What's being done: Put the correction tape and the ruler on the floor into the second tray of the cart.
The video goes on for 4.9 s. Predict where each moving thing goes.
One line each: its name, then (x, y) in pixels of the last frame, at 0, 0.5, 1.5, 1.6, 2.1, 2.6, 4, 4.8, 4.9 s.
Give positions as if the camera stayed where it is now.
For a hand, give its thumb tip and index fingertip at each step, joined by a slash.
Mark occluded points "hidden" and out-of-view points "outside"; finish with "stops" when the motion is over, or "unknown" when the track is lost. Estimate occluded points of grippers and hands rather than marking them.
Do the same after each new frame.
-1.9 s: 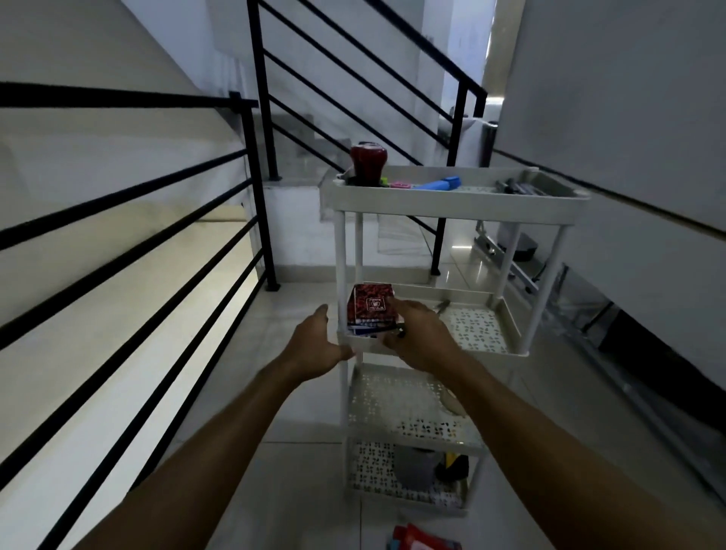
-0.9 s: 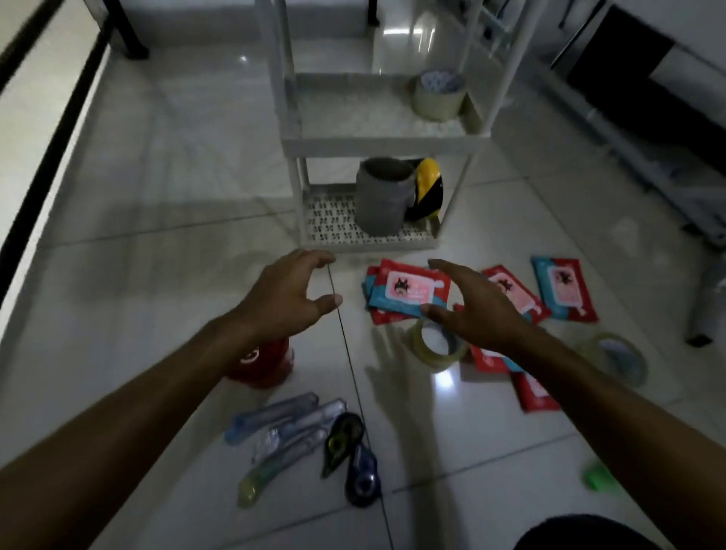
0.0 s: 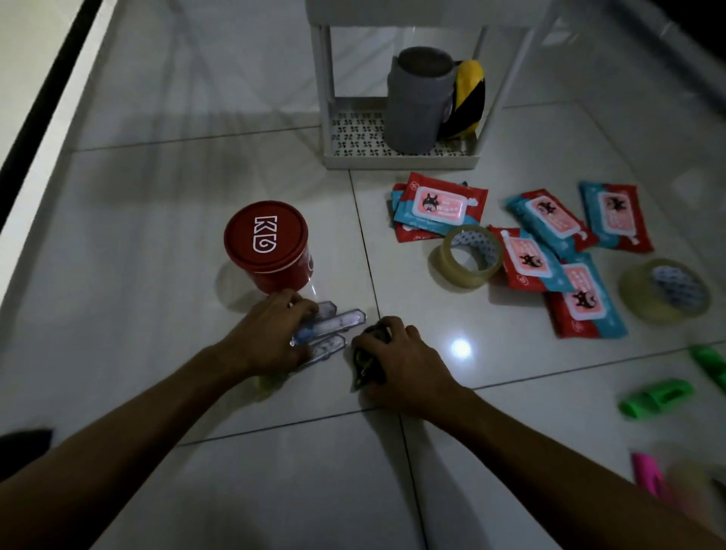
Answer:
black and yellow correction tape: (368, 352) (393, 345) outside outside hidden hidden hidden hidden hidden
left hand: (320, 351)/(319, 312) (390, 323)/(379, 307) outside outside unknown
right hand: (362, 389)/(354, 336) (389, 366)/(388, 324) outside outside unknown

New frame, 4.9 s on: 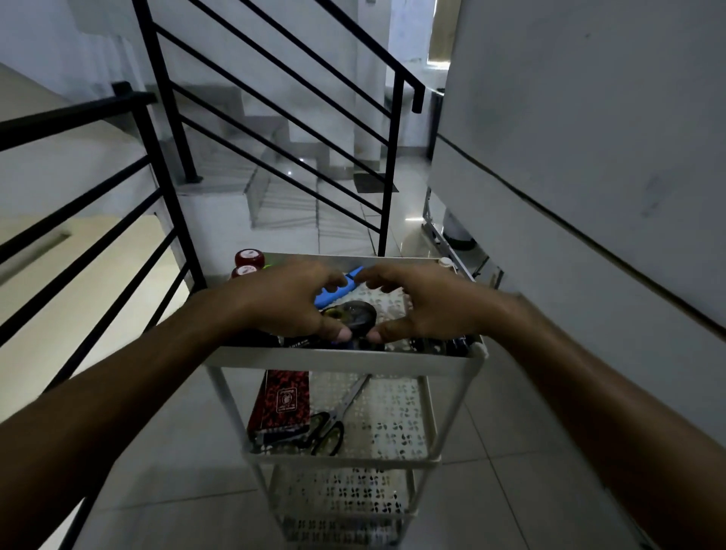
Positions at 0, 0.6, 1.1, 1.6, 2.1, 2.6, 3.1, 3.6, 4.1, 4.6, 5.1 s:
translucent blue cutter: outside outside outside outside outside outside outside outside outside outside (281, 538)
bunch of green and clear cutters: hidden hidden outside outside outside outside outside outside outside outside (398, 500)
left hand: (351, 335)/(351, 278) outside/(279, 460) outside outside outside outside outside outside outside outside outside
right hand: (374, 334)/(357, 273) outside/(389, 463) outside outside outside outside outside outside outside outside (369, 544)/(384, 541)

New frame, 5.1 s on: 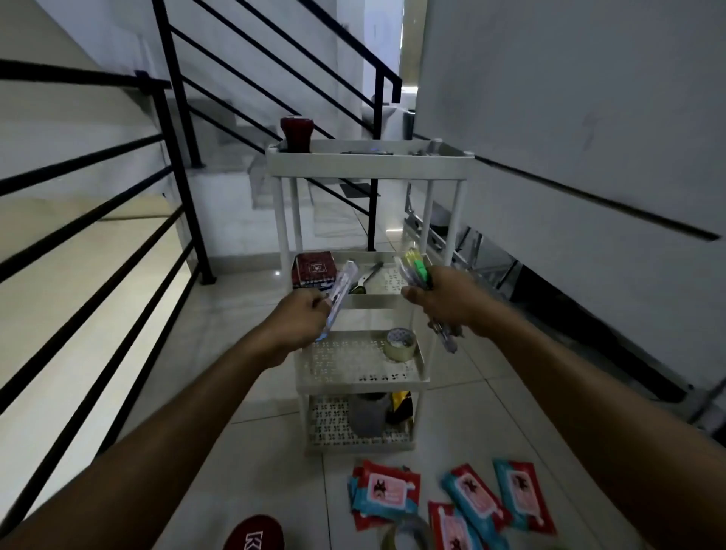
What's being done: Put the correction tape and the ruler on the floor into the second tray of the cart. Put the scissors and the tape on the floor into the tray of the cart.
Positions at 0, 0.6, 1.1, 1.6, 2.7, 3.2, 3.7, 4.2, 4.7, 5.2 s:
translucent blue cutter: (337, 295) (367, 257) (367, 268) (367, 280) (361, 281) stops
bunch of green and clear cutters: (420, 281) (392, 262) (376, 270) (376, 282) (375, 269) stops
left hand: (328, 300)/(334, 319) (368, 262)/(368, 262) (365, 277)/(363, 272) (363, 286)/(364, 268) (394, 417)/(377, 350) outside/(432, 519) outside outside outside outside
right hand: (404, 288)/(413, 295) (379, 257)/(388, 265) (375, 267)/(381, 271) (379, 274)/(384, 274) (405, 418)/(422, 358) outside/(461, 521) outside outside outside outside

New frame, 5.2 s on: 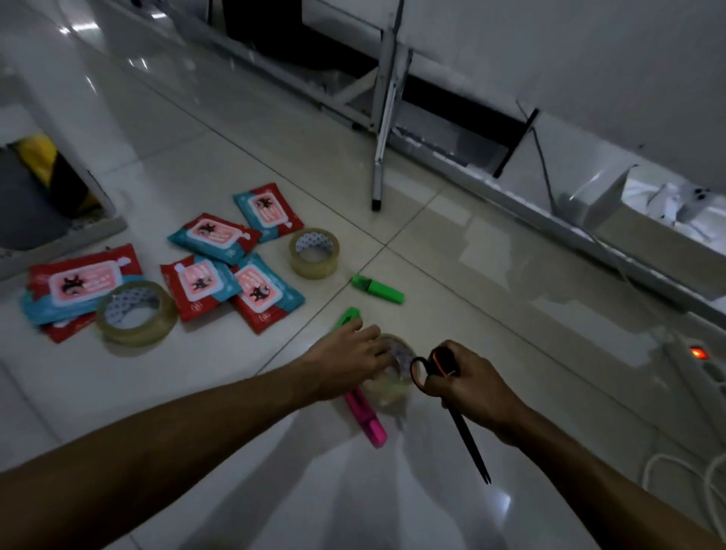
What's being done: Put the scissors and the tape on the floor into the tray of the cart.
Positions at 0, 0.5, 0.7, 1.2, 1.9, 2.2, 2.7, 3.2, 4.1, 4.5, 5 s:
black and orange scissors: (449, 399) (312, 290) (201, 238) outside outside outside outside stops
clear packing tape roll: (388, 366) (208, 282) (83, 267) outside outside outside outside outside outside stops
left hand: (357, 374)/(372, 365) (218, 292)/(207, 275) (105, 272)/(71, 257) outside outside outside outside outside outside outside outside
right hand: (422, 378)/(435, 373) (268, 271)/(282, 254) (165, 236)/(180, 212) outside outside outside outside outside outside outside outside

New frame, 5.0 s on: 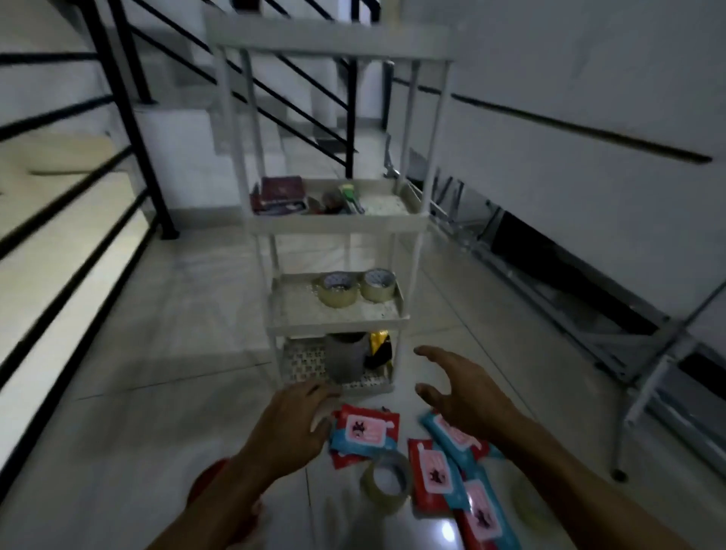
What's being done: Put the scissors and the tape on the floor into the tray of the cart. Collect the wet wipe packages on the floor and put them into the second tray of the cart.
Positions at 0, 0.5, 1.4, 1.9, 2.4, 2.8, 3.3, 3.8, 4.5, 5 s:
clear packing tape roll: (388, 479) (398, 478) (374, 418) (295, 310) (296, 305) (293, 295) (292, 288) stops
clear packing tape roll: hidden (546, 499) (475, 407) (359, 300) stops
left hand: (332, 421)/(338, 396) (422, 500)/(419, 470) (382, 457)/(385, 434) (303, 330)/(301, 321) (303, 313)/(311, 294) (296, 304)/(305, 289) (303, 305)/(303, 285) (314, 377)/(316, 345) (378, 447)/(376, 400) (380, 447)/(365, 400)
right hand: (417, 383)/(416, 343) (513, 521)/(508, 476) (473, 434)/(469, 415) (363, 322)/(359, 309) (370, 313)/(358, 296) (359, 317)/(353, 314) (353, 319)/(351, 298) (365, 349)/(375, 312) (448, 447)/(460, 415) (439, 443)/(459, 415)

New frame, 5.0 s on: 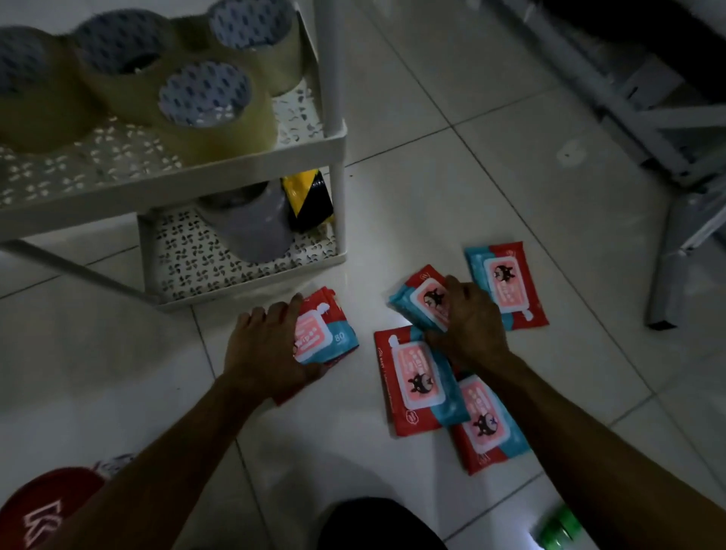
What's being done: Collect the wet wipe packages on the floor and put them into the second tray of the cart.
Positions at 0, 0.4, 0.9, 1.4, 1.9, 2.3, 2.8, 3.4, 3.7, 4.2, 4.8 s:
stack of red and teal wet wipe packs: (311, 338) (318, 343) (304, 368) (254, 351) (16, 269) hidden hidden outside outside hidden hidden
pair of red and teal wet wipe packs: (428, 301) (430, 304) (397, 359) (369, 336) (285, 201) outside outside outside outside hidden hidden
left hand: (331, 362)/(298, 290) (334, 374)/(298, 304) (317, 375)/(282, 336) (255, 373)/(228, 328) outside unknown
right hand: (420, 333)/(448, 285) (414, 339)/(458, 292) (374, 376)/(422, 348) (335, 358)/(383, 299) unknown

